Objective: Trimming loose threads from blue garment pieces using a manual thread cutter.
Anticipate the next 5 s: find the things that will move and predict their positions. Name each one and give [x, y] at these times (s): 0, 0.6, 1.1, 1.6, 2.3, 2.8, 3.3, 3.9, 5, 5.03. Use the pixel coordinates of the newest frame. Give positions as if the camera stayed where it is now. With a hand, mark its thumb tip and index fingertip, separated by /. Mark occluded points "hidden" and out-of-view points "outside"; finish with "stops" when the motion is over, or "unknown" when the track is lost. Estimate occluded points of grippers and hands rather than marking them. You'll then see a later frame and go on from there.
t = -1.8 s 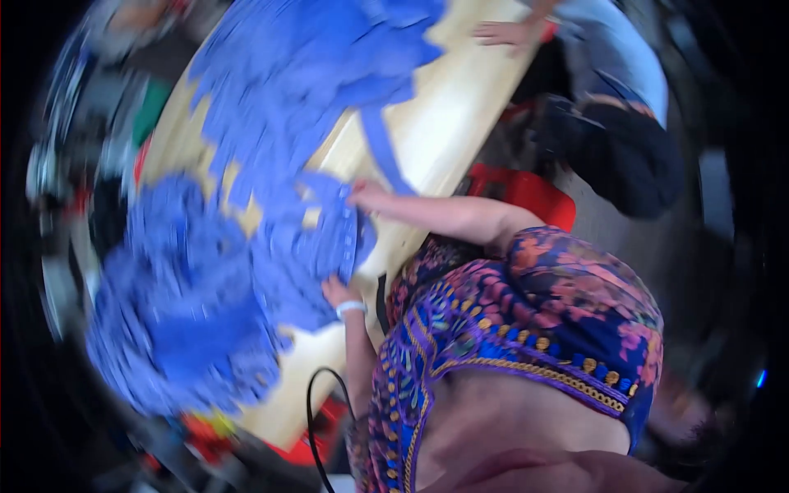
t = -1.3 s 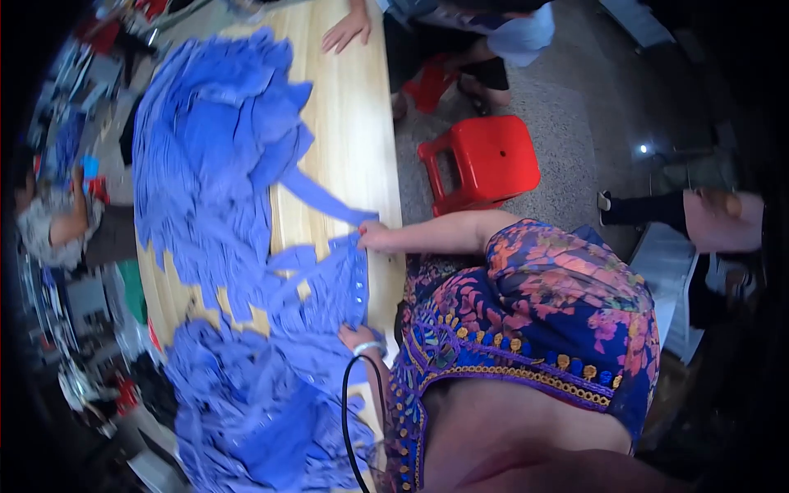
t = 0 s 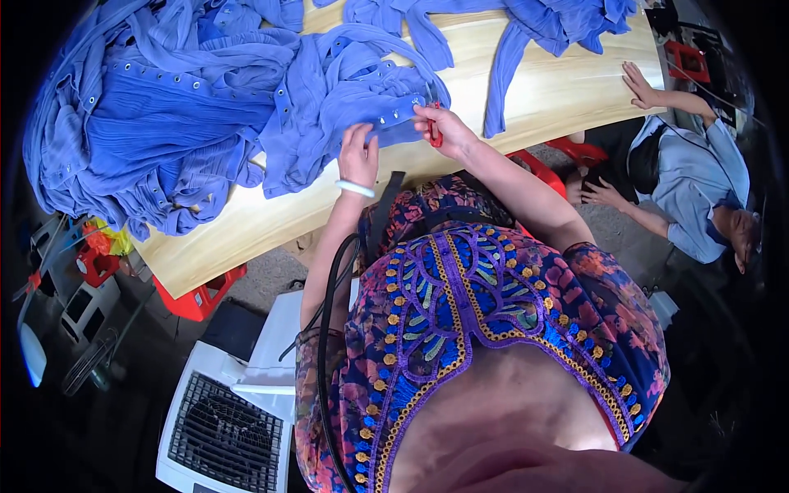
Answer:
red-handled thread snips: [434, 118] [430, 118] [434, 135] [429, 134] [419, 157] [418, 154] [439, 128] [431, 123] [443, 126] [442, 125]
left hand: [373, 140]/[367, 126] [393, 123]/[392, 113] [393, 127]/[389, 128] [390, 126]/[388, 125] [388, 129]/[389, 130] [392, 132]/[392, 134] [348, 149]/[342, 142] [384, 142]/[379, 130] [385, 137]/[383, 138] [385, 136]/[383, 138]
right hand: [414, 108]/[417, 112] [415, 108]/[415, 114] [420, 119]/[419, 125] [432, 138]/[429, 146] [412, 137]/[404, 158] [411, 134]/[403, 154] [421, 128]/[429, 133] [407, 120]/[418, 116] [425, 125]/[431, 131] [429, 123]/[434, 132]

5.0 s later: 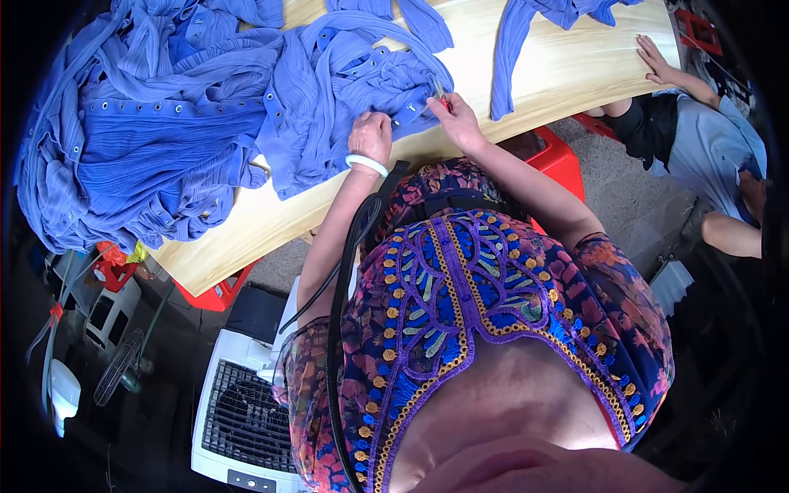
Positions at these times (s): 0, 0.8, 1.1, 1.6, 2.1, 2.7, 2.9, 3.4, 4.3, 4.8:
red-handled thread snips: [444, 100] [422, 141] [421, 140] [424, 144] [417, 141] [444, 117] [434, 112] [421, 120] [401, 145] [379, 129]
left hand: [386, 119]/[385, 120] [383, 122]/[383, 124] [385, 124]/[384, 125] [387, 125]/[385, 129] [386, 124]/[382, 126] [328, 146]/[318, 139] [355, 147]/[350, 144] [382, 131]/[374, 125] [361, 137]/[364, 142] [362, 145]/[366, 152]
right hand: [431, 100]/[436, 107] [406, 125]/[407, 146] [404, 125]/[407, 146] [405, 126]/[407, 147] [398, 125]/[402, 141] [432, 94]/[426, 112] [416, 119]/[423, 115] [412, 128]/[417, 125] [397, 145]/[397, 153] [374, 130]/[378, 141]

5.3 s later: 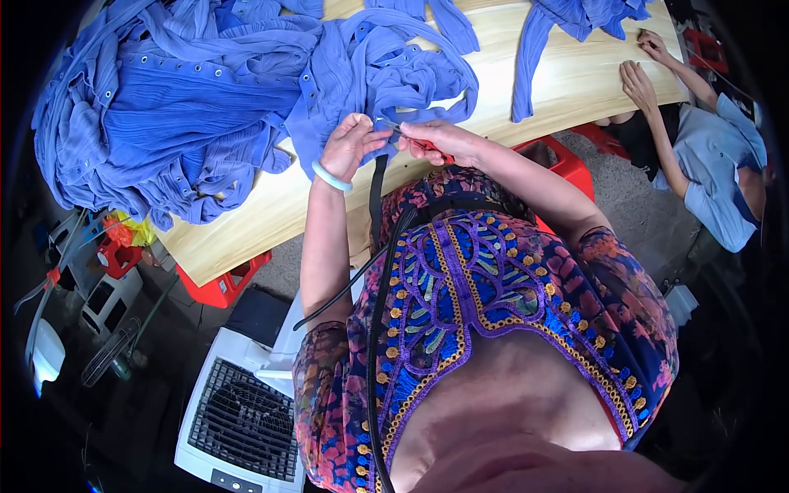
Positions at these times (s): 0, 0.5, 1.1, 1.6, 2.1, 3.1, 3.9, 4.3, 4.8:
blue ribbed garment with metal hooks: [367, 86] [376, 79] [378, 72] [377, 70] [377, 79] [387, 67] [387, 67] [387, 67] [374, 67]
red-handled thread snips: [422, 143] [420, 138] [426, 129] [426, 94] [441, 75] [348, 241] [299, 426] [45, 250] [434, 71]
left hand: [366, 119]/[369, 123] [378, 115]/[381, 118] [384, 109]/[388, 112] [383, 91]/[388, 94] [385, 147]/[382, 149] [360, 227]/[368, 238] [538, 25]/[533, 11] [342, 103]/[343, 90] [370, 100]/[369, 98]
right hand: [404, 123]/[404, 149] [405, 118]/[402, 144] [411, 110]/[409, 135] [406, 95]/[411, 96] [417, 82]/[426, 73] [362, 249]/[356, 237] [318, 415]/[313, 411] [82, 298]/[106, 239] [425, 82]/[427, 78]

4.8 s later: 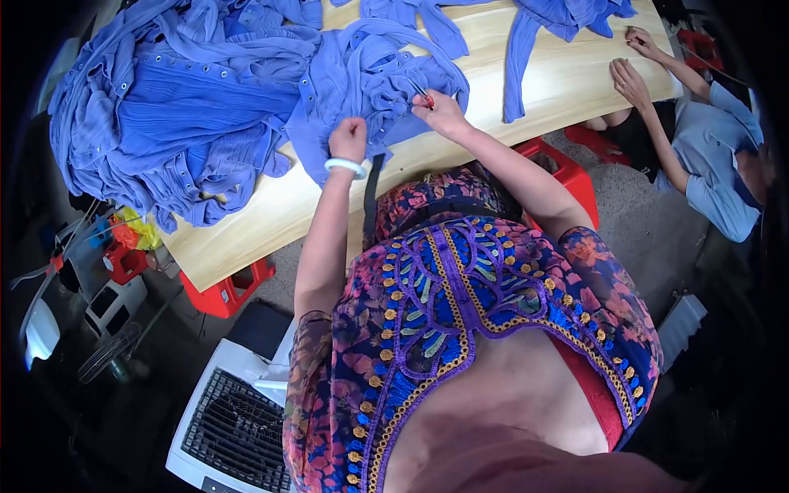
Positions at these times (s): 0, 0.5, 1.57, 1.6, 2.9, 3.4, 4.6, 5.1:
blue ribbed garment with metal hooks: [367, 92] [382, 85] [382, 86] [383, 87] [398, 77] stops
red-handled thread snips: [425, 97] [430, 91] [449, 88] [452, 89] [444, 106] [442, 111] [441, 148] [448, 116]
left hand: [362, 125]/[362, 123] [393, 121]/[394, 117] [376, 116]/[386, 119] [375, 117]/[385, 119] [403, 117]/[399, 113] [401, 119]/[403, 124] [404, 126]/[407, 129] [394, 116]/[399, 119]
right hand: [416, 108]/[419, 104] [410, 103]/[410, 93] [422, 92]/[423, 81] [425, 90]/[427, 80] [419, 116]/[423, 103] [419, 124]/[424, 114] [428, 128]/[422, 153] [438, 110]/[432, 117]

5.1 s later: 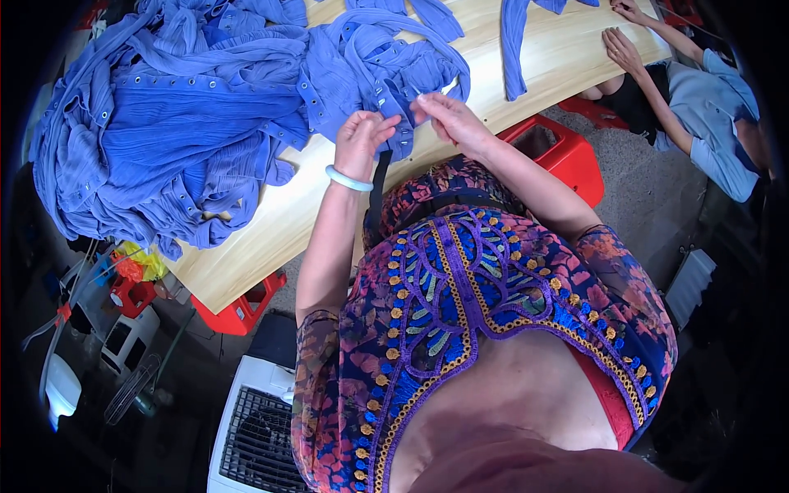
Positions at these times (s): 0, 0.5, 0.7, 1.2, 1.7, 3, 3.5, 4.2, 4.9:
red-handled thread snips: [429, 107] [423, 104] [424, 104] [414, 114] [425, 106] [422, 107] [420, 106] [414, 112] [417, 113]
left hand: [373, 116]/[379, 119] [349, 97]/[350, 97] [360, 111]/[360, 109] [393, 123]/[392, 122] [379, 114]/[382, 115] [372, 107]/[376, 108] [374, 116]/[376, 117] [382, 119]/[385, 124] [381, 116]/[384, 119]
right hand: [417, 104]/[413, 111] [405, 110]/[411, 109] [404, 112]/[411, 110] [401, 128]/[403, 122] [418, 106]/[418, 113] [403, 116]/[407, 113] [401, 114]/[407, 115] [397, 120]/[405, 121] [422, 108]/[413, 128]

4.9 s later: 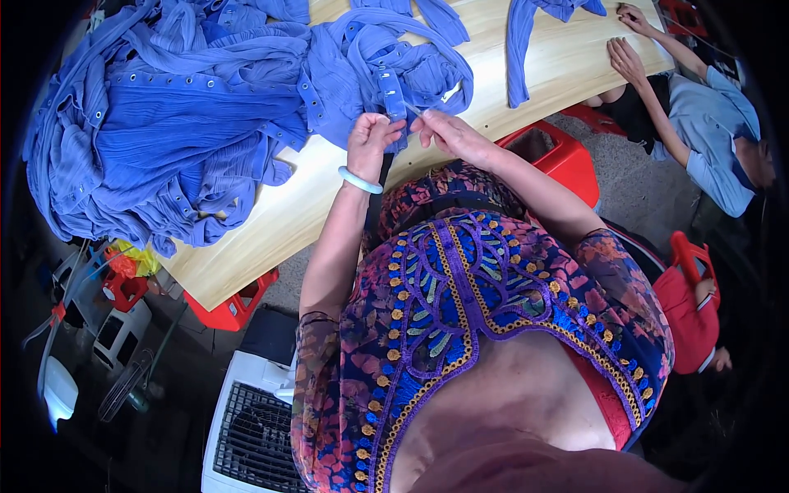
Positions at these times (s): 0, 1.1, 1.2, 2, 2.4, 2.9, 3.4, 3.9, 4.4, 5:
red-handled thread snips: [422, 117] [437, 103] [430, 107] [427, 107] [431, 96] [393, 68] [432, 59] [447, 76] [441, 60] [420, 71]
left hand: [384, 118]/[387, 120] [393, 123]/[397, 125] [398, 126]/[403, 128] [391, 111]/[395, 117] [357, 116]/[359, 108] [395, 103]/[407, 108] [365, 88]/[379, 84] [340, 88]/[363, 75] [363, 100]/[366, 84] [371, 95]/[365, 99]
right hand: [427, 113]/[417, 131] [417, 107]/[418, 113] [413, 111]/[419, 112] [412, 119]/[418, 115] [417, 105]/[423, 105] [383, 84]/[389, 80] [435, 78]/[438, 64] [422, 94]/[412, 74] [418, 87]/[408, 68] [418, 87]/[419, 58]

